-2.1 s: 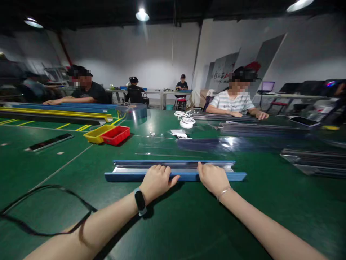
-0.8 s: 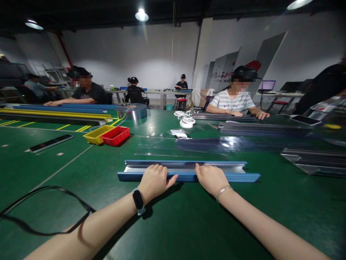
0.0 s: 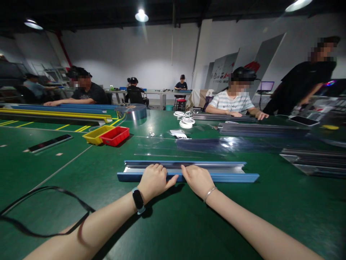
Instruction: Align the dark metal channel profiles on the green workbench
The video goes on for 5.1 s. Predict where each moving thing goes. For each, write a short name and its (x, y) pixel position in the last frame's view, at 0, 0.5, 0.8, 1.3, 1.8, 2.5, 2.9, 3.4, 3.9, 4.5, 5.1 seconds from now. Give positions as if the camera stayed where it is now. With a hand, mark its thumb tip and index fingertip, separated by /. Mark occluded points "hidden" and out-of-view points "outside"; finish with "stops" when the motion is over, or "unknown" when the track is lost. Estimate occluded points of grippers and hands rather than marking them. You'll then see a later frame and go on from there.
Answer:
blue metal channel profile: (187, 172) (199, 173) (199, 173) (200, 173) (211, 173) (211, 173) (226, 175) (228, 175) (228, 175) (237, 177) (244, 176)
left hand: (176, 178)/(165, 176) (175, 175)/(164, 176) (175, 173)/(163, 176) (174, 175)/(165, 175) (175, 176)/(164, 176) (176, 176)/(165, 175) (176, 178)/(167, 177) (178, 178)/(168, 176) (176, 177)/(168, 175) (177, 180)/(174, 177) (179, 187)/(182, 175)
right hand: (183, 169)/(186, 173) (196, 166)/(199, 174) (190, 167)/(192, 173) (184, 168)/(187, 174) (196, 166)/(201, 175) (183, 169)/(187, 175) (195, 169)/(199, 175) (183, 170)/(186, 175) (185, 169)/(189, 176) (190, 168)/(194, 175) (186, 168)/(191, 175)

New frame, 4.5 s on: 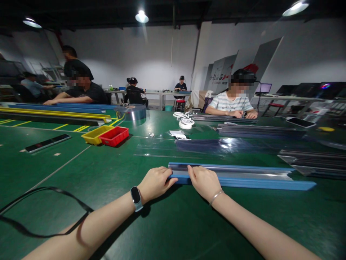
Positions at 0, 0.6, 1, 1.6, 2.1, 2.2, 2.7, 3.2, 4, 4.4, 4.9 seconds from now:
blue metal channel profile: (236, 177) (243, 177) (246, 177) (247, 178) (247, 178) (247, 178) (257, 178) (257, 178) (268, 186) (268, 186) (259, 180)
left hand: (176, 180)/(173, 177) (179, 187)/(182, 175) (179, 187)/(184, 180) (180, 188)/(185, 181) (177, 181)/(179, 181) (177, 180)/(178, 182) (177, 181)/(180, 181) stops
right hand: (189, 168)/(194, 176) (186, 168)/(190, 176) (188, 168)/(192, 177) (181, 173)/(181, 175) (179, 176)/(179, 175) (179, 175)/(179, 175) (189, 175)/(188, 175) (190, 175)/(188, 176) (191, 179)/(188, 179) (190, 177)/(184, 175) (188, 178)/(188, 182)

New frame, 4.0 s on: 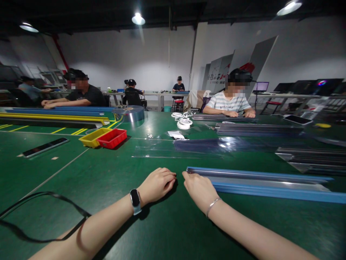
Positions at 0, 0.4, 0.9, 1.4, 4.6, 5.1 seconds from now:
blue metal channel profile: (265, 184) (265, 184) (257, 179) (256, 177) hidden hidden

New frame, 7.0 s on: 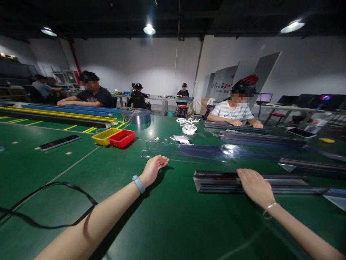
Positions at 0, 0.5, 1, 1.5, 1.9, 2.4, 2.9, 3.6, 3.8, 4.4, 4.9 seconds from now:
black metal channel profile: (245, 193) (215, 204) stops
clear plastic sheet: (212, 153) (212, 153) (209, 153) (216, 156) (230, 190) (224, 196) (221, 199) stops
clear plastic sheet: hidden hidden hidden (195, 153) (195, 153) (195, 153) (195, 153) (194, 162) (196, 169) (194, 167) (189, 154)
left hand: (162, 156)/(167, 159) (160, 157)/(164, 159) (161, 158)/(165, 159) (160, 158)/(163, 159) (160, 157)/(163, 159) (156, 156)/(159, 158) (165, 167)/(166, 159) (170, 171)/(172, 168) (172, 174)/(175, 171) (169, 167)/(170, 168) (164, 164)/(163, 164)

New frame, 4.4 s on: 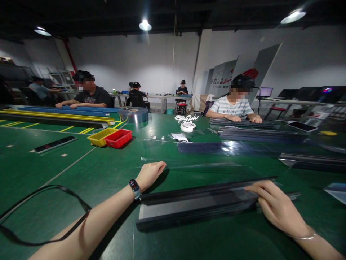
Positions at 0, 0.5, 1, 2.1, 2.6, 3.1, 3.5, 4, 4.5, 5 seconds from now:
black metal channel profile: (214, 203) (214, 203) (214, 203) (213, 202) (214, 200) (218, 206) (220, 199) (230, 179) stops
clear plastic sheet: (219, 198) (219, 198) (219, 198) (218, 197) (217, 198) (226, 209) (225, 197) (231, 175) (228, 174) (228, 174)
clear plastic sheet: (192, 165) (187, 152) (187, 155) (194, 155) stops
left hand: (165, 167)/(167, 167) (161, 163)/(160, 164) (162, 164)/(163, 165) (163, 158)/(166, 159) (153, 243)/(159, 195) (149, 241)/(154, 194) (156, 219)/(163, 193) (173, 183)/(178, 167) (171, 180)/(174, 162) (172, 182)/(173, 164)
right hand: (259, 199)/(247, 189) (259, 199)/(247, 189) (260, 199)/(249, 188) (262, 198)/(249, 188) (254, 199)/(248, 187) (209, 233)/(197, 184) (202, 217)/(192, 186) (207, 184)/(201, 167) (205, 183)/(199, 163) (209, 181)/(201, 164)

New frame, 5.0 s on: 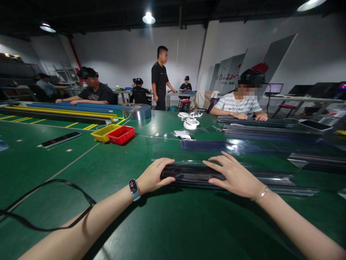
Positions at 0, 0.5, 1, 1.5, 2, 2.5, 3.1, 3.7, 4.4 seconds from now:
left hand: (174, 180)/(176, 162) (176, 184)/(176, 163) (175, 180)/(175, 164) (175, 178)/(175, 165) (174, 184)/(176, 176) (174, 183)/(173, 177) (173, 182)/(171, 180) stops
right hand: (213, 181)/(205, 162) (213, 185)/(206, 161) (210, 183)/(205, 161) (207, 180)/(203, 164) (207, 178)/(202, 166) (206, 180)/(202, 166) (204, 180)/(208, 177) (205, 179)/(211, 179) (205, 180)/(211, 181)

